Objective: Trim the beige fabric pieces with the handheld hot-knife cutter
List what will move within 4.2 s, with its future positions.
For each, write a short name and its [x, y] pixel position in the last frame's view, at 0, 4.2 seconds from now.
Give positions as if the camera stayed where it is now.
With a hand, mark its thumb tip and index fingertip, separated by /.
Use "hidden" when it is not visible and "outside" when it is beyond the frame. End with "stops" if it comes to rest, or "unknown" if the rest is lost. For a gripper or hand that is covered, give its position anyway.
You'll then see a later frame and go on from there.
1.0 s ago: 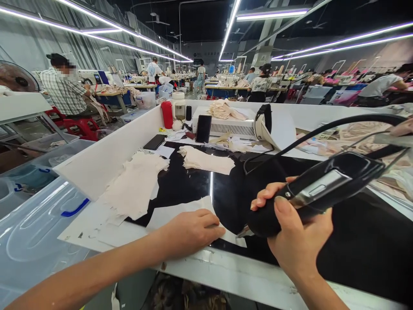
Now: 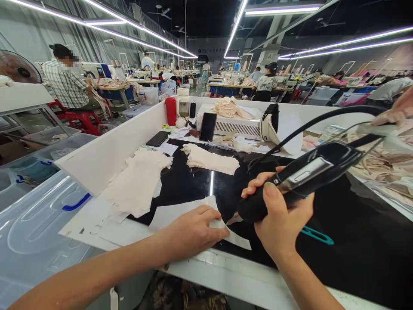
black handheld hot-knife cutter: [299, 178] [397, 178]
beige fabric piece: [197, 217] [212, 191]
left hand: [220, 236]/[227, 235] [202, 154]/[193, 168]

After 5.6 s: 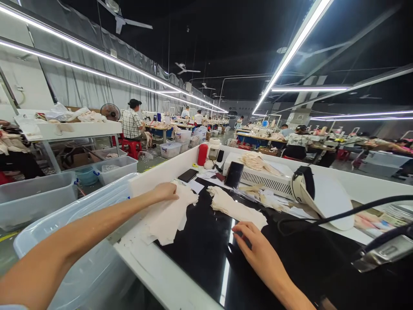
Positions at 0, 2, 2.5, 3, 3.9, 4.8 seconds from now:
beige fabric piece: hidden [209, 263] [212, 268] [209, 266] [224, 265] [212, 259]
left hand: [182, 194]/[179, 188] [236, 251]/[214, 252] [235, 245]/[210, 247] [220, 241]/[203, 244] [223, 281]/[213, 269] [203, 257]/[185, 256]
right hand: [236, 233]/[231, 235] [250, 243]/[245, 230] [213, 285]/[220, 300] [202, 287]/[218, 303] [264, 256]/[246, 249] [250, 263]/[229, 250]

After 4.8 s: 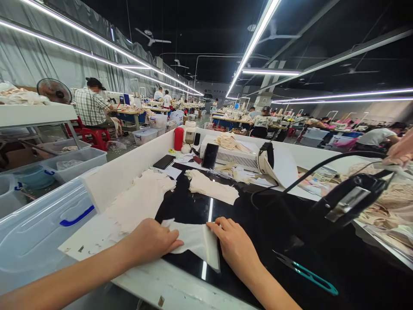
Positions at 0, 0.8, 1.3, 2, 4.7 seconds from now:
beige fabric piece: [192, 239] [193, 233] [192, 232] [193, 233] [195, 231]
left hand: [182, 240]/[165, 243] [201, 256]/[207, 248] [201, 263]/[207, 250] [200, 261]/[209, 249] [204, 255]/[213, 240]
right hand: [225, 232]/[207, 226] [225, 232]/[208, 225] [228, 232]/[209, 224] [223, 258]/[207, 259] [329, 243]/[383, 229]

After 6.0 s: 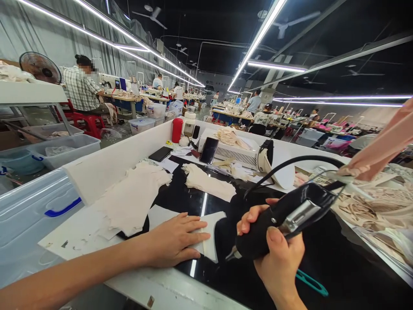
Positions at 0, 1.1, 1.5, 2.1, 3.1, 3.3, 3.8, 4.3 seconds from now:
black handheld hot-knife cutter: [285, 220] [282, 223] [292, 225] [295, 226] [290, 223] stops
left hand: [202, 258]/[212, 239] [201, 258]/[212, 242] [204, 258]/[207, 248] [215, 257]/[206, 260] [213, 248]/[212, 249] [211, 246]/[212, 254] [211, 261]/[215, 258] [212, 266]/[211, 255]
right hand: [265, 219]/[266, 204] [263, 224]/[264, 209] [267, 228]/[270, 210] [266, 226]/[269, 211] [258, 224]/[266, 208] stops

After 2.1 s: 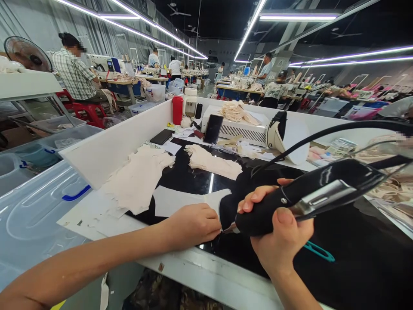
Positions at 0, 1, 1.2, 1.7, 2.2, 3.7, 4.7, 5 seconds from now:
black handheld hot-knife cutter: [308, 198] [302, 195] [301, 195] [300, 195] [299, 194] [296, 192] [302, 201] [330, 203]
beige fabric piece: [190, 204] [191, 203] [191, 203] [191, 202] [191, 203] [192, 204] [192, 208] [193, 218]
left hand: [221, 230]/[212, 233] [219, 222]/[217, 224] [216, 221]/[217, 228] [216, 234]/[220, 231] [217, 238]/[217, 228] [217, 236]/[218, 230] [211, 237]/[218, 233] [207, 256]/[210, 255]
right hand: [273, 200]/[277, 185] [264, 198]/[274, 182] [264, 199]/[275, 183] [264, 198]/[275, 184] [264, 197]/[275, 184] [262, 192]/[275, 181] [263, 203]/[274, 189] [289, 197]/[302, 185]

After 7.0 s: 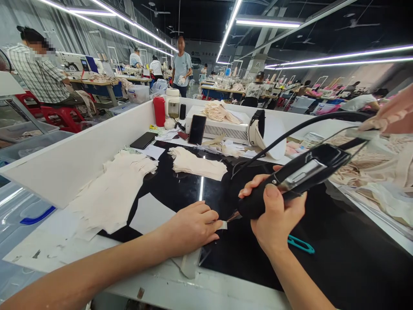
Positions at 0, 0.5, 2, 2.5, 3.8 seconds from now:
black handheld hot-knife cutter: [292, 179] [294, 181] [283, 181] [293, 183] [298, 190]
left hand: [218, 237]/[219, 226] [219, 236]/[220, 226] [209, 235]/[212, 234] [209, 236]/[210, 235] [208, 235]/[213, 230]
right hand: [264, 179]/[274, 174] [265, 179]/[275, 176] [254, 182]/[266, 174] [263, 183]/[278, 175] [263, 190]/[278, 181]

